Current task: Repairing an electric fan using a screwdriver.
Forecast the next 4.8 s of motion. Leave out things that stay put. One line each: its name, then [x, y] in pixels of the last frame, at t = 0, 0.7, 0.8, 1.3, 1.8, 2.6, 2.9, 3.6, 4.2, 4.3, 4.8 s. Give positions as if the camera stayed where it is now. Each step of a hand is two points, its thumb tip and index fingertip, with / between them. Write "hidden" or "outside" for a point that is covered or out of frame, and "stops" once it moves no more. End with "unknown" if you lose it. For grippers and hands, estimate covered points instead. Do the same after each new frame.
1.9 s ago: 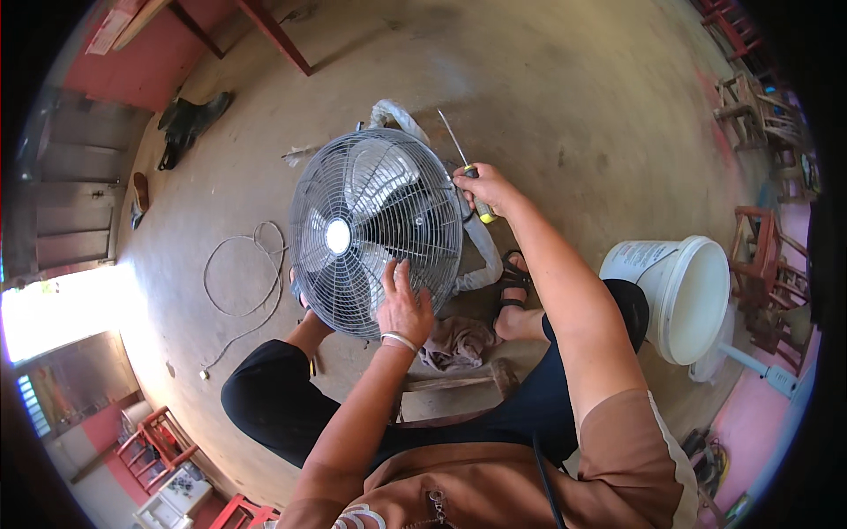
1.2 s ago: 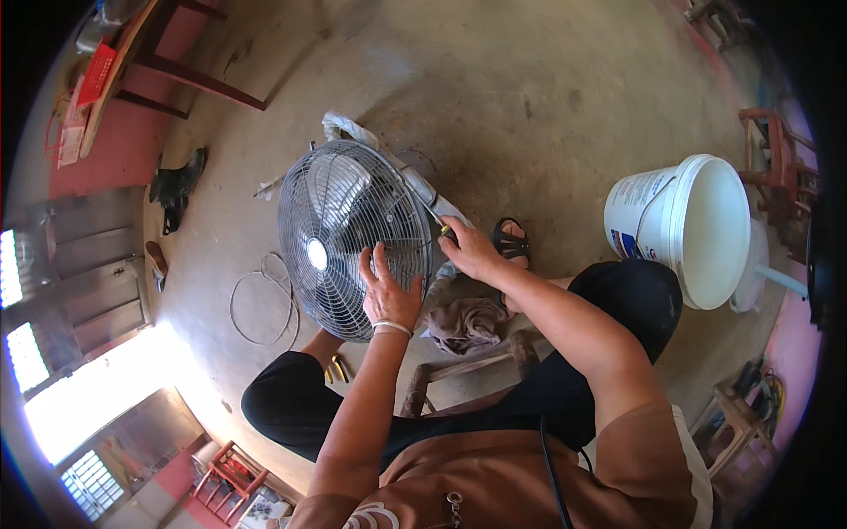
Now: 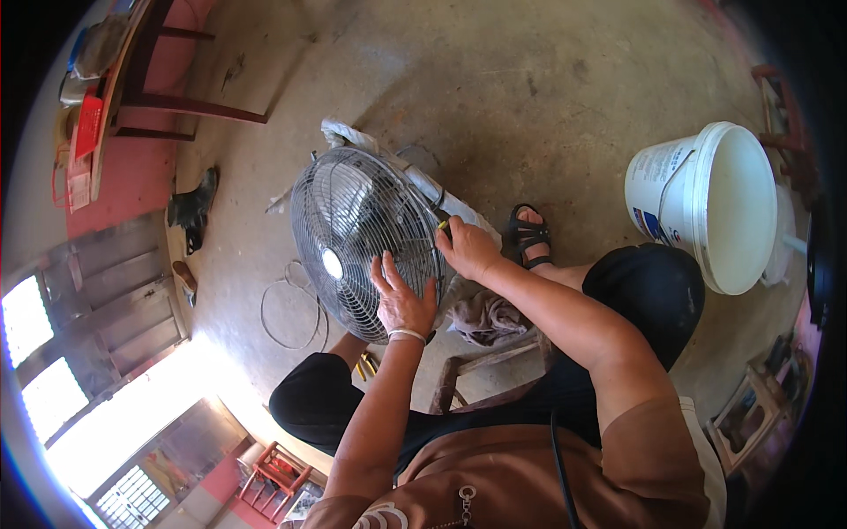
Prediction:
long screwdriver with yellow and gray handle: [443, 226] [446, 224] [456, 221] [491, 312] [523, 265] [446, 218] [448, 227] [449, 266] [447, 242] stops
small black knob: hidden hidden hidden [430, 347] [441, 341] [418, 359] [416, 362] [419, 355] hidden hidden hidden
left hand: [432, 282]/[384, 252] [415, 291]/[375, 261] [403, 304]/[370, 283] [425, 327]/[425, 327] [433, 322]/[433, 317] [417, 326]/[429, 328] [415, 328]/[427, 330] [395, 319]/[433, 325] [419, 286]/[365, 286] stops
right hand: [439, 230]/[455, 230] [439, 235]/[455, 229] [449, 232]/[463, 226] [478, 327]/[484, 325] [531, 281]/[531, 266] [450, 202]/[450, 202] [458, 213]/[453, 207] [462, 242]/[459, 241] [456, 218]/[451, 217] [457, 220]/[453, 219] [451, 219]/[448, 218]

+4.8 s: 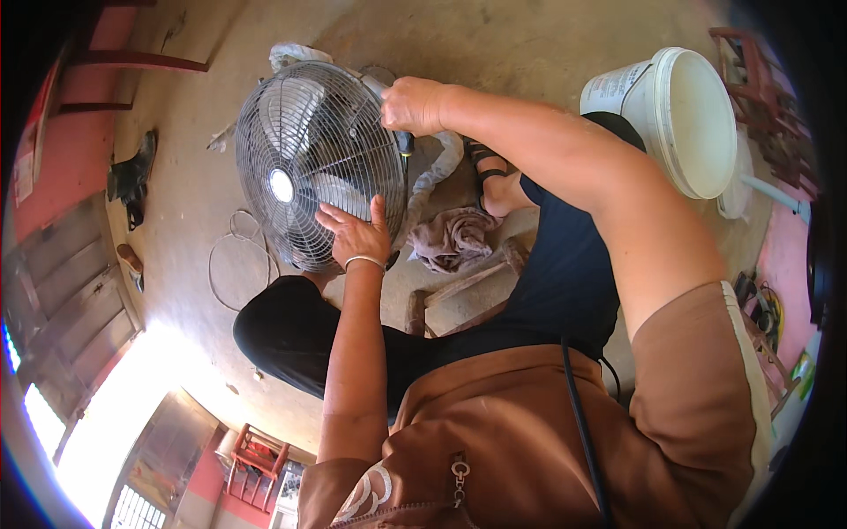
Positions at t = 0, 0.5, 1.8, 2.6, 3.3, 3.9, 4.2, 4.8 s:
metal cage electric fan with wrapped stand: [322, 167] [322, 165] [320, 168] [320, 165] [332, 155] [330, 153] [335, 152] [339, 143]
long screwdriver with yellow and gray handle: [405, 148] [408, 152] [403, 153] [407, 158] [420, 160] [431, 160] [435, 160] [420, 145]
left hand: [379, 198]/[319, 208] [374, 200]/[313, 208] [375, 201]/[315, 208] [376, 198]/[320, 205] [392, 169]/[329, 152] [393, 162]/[331, 147] [396, 163]/[334, 147] [383, 177]/[323, 157]
right hand: [407, 124]/[404, 124] [421, 131]/[415, 126] [400, 127]/[403, 127] [402, 137]/[407, 138] [421, 136]/[425, 138] [426, 155]/[424, 150] [455, 143]/[448, 135] [428, 126]/[426, 119]

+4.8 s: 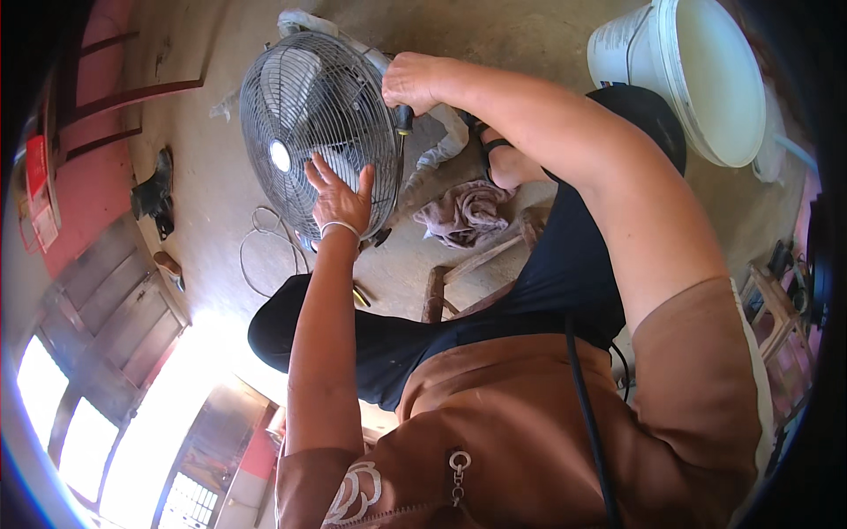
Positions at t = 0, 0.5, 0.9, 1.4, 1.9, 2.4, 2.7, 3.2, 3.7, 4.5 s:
long screwdriver with yellow and gray handle: [404, 127] [406, 141] [409, 143] [403, 133] [403, 141] [402, 143] [440, 118] [422, 46] [391, 35] outside
left hand: [370, 166]/[310, 156] [372, 164]/[311, 155] [371, 162]/[310, 154] [373, 150]/[311, 143] [372, 149]/[312, 143] [374, 146]/[312, 140] [367, 170]/[320, 163] [390, 197]/[394, 195] [396, 201]/[398, 196] [402, 217]/[401, 214]
right hand: [409, 106]/[405, 99] [418, 117]/[414, 113] [421, 118]/[420, 117] [399, 106]/[403, 105] [396, 121]/[402, 118] [395, 127]/[400, 124] [457, 94]/[458, 92] [419, 68]/[426, 67] [384, 54]/[393, 55] [359, 15]/[358, 11]

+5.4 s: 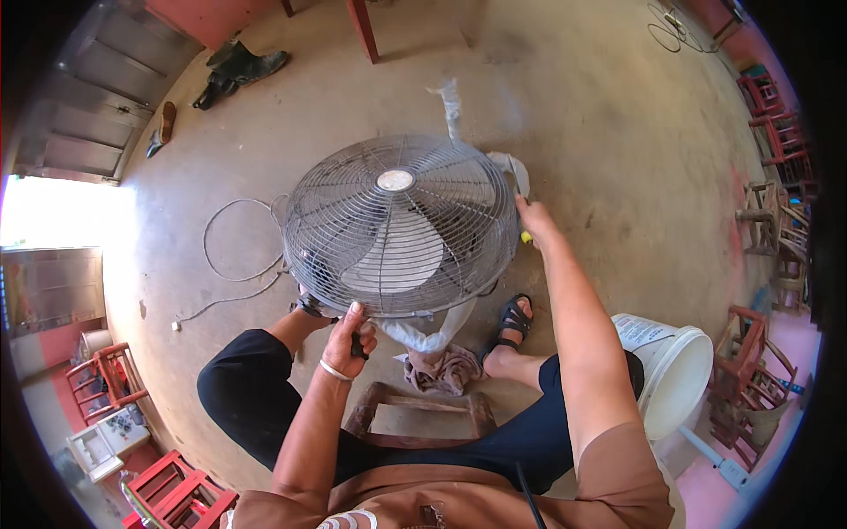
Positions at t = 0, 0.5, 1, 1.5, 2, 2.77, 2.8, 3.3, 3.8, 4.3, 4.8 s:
metal cage electric fan with wrapped stand: [400, 226] [378, 275] [398, 239] [402, 270] [418, 263] [397, 269] [396, 268] [374, 268] stops
long screwdriver with yellow and gray handle: [521, 205] [506, 287] [530, 280] [521, 246] [505, 299] [496, 311] [493, 314] [504, 385] [478, 401] [461, 395] [467, 386]
small black knob: [357, 346] [300, 367] [306, 267] [327, 260] hidden hidden hidden hidden hidden hidden hidden
left hand: [350, 307]/[357, 318] [306, 302]/[318, 335] [347, 189]/[341, 233] [362, 188]/[351, 236] [434, 166]/[354, 183] [430, 287]/[342, 225] [430, 287]/[342, 225] [402, 293]/[321, 239] [396, 296]/[317, 243] unknown
right hand: [514, 195]/[517, 210] [500, 266]/[495, 280] [520, 284]/[522, 282] [509, 254]/[512, 242] [491, 310]/[504, 295] [483, 321]/[501, 304] [483, 324]/[501, 307] [495, 396]/[509, 382] [474, 409]/[480, 403] [456, 406]/[461, 405] [462, 394]/[472, 390]

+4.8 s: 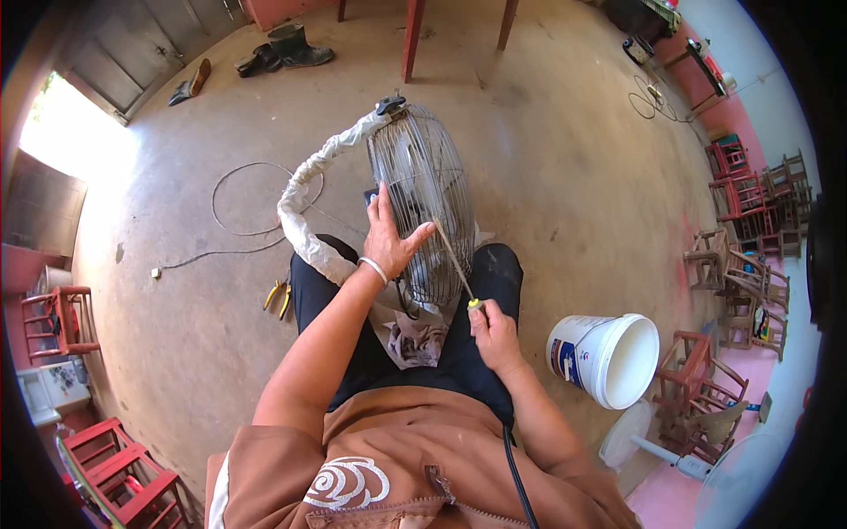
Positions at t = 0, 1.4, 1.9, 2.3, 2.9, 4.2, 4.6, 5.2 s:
long screwdriver with yellow and gray handle: [475, 307] [543, 169] [471, 287] [452, 256] [438, 272] [429, 282] [449, 278] [441, 285]
right hand: [474, 309]/[477, 315] [541, 184]/[526, 207] [461, 291]/[470, 300] [448, 258]/[455, 277] [432, 281]/[434, 293] [437, 288]/[420, 305] [452, 280]/[441, 298] [448, 284]/[435, 305]

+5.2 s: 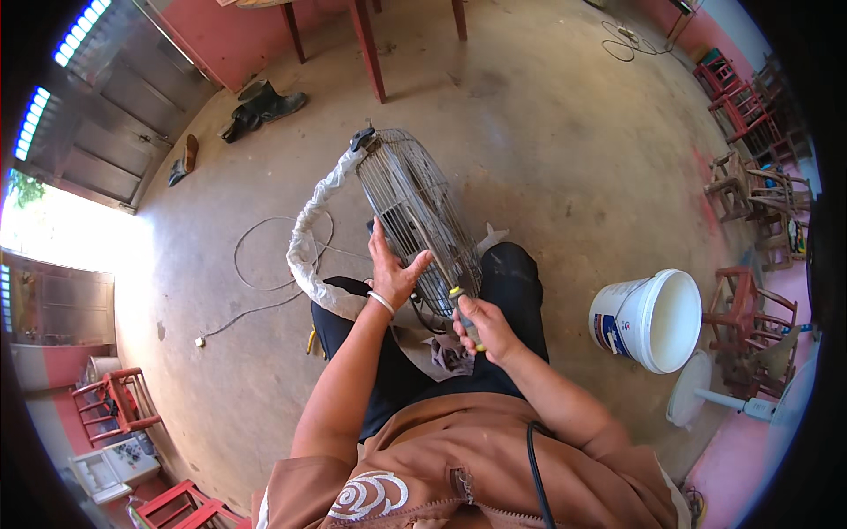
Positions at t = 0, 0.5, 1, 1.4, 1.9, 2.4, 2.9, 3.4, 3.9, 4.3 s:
long screwdriver with yellow and gray handle: [458, 296] [457, 282] [457, 297] [444, 297] [450, 291] [471, 261] [474, 235] [517, 284] [497, 311] [491, 319]
left hand: [429, 254]/[374, 216] [433, 255]/[376, 217] [431, 255]/[372, 218] [427, 254]/[372, 217] [426, 253]/[371, 215] [427, 253]/[371, 216] [427, 254]/[370, 218] [421, 254]/[366, 222] [407, 252]/[362, 223] [407, 253]/[361, 222]
right hand: [464, 294]/[457, 316] [463, 284]/[457, 309] [464, 299]/[457, 322] [457, 295]/[444, 320] [454, 292]/[445, 315] [475, 264]/[480, 277] [475, 248]/[498, 234] [516, 296]/[534, 289] [496, 322]/[510, 325] [491, 327]/[504, 338]

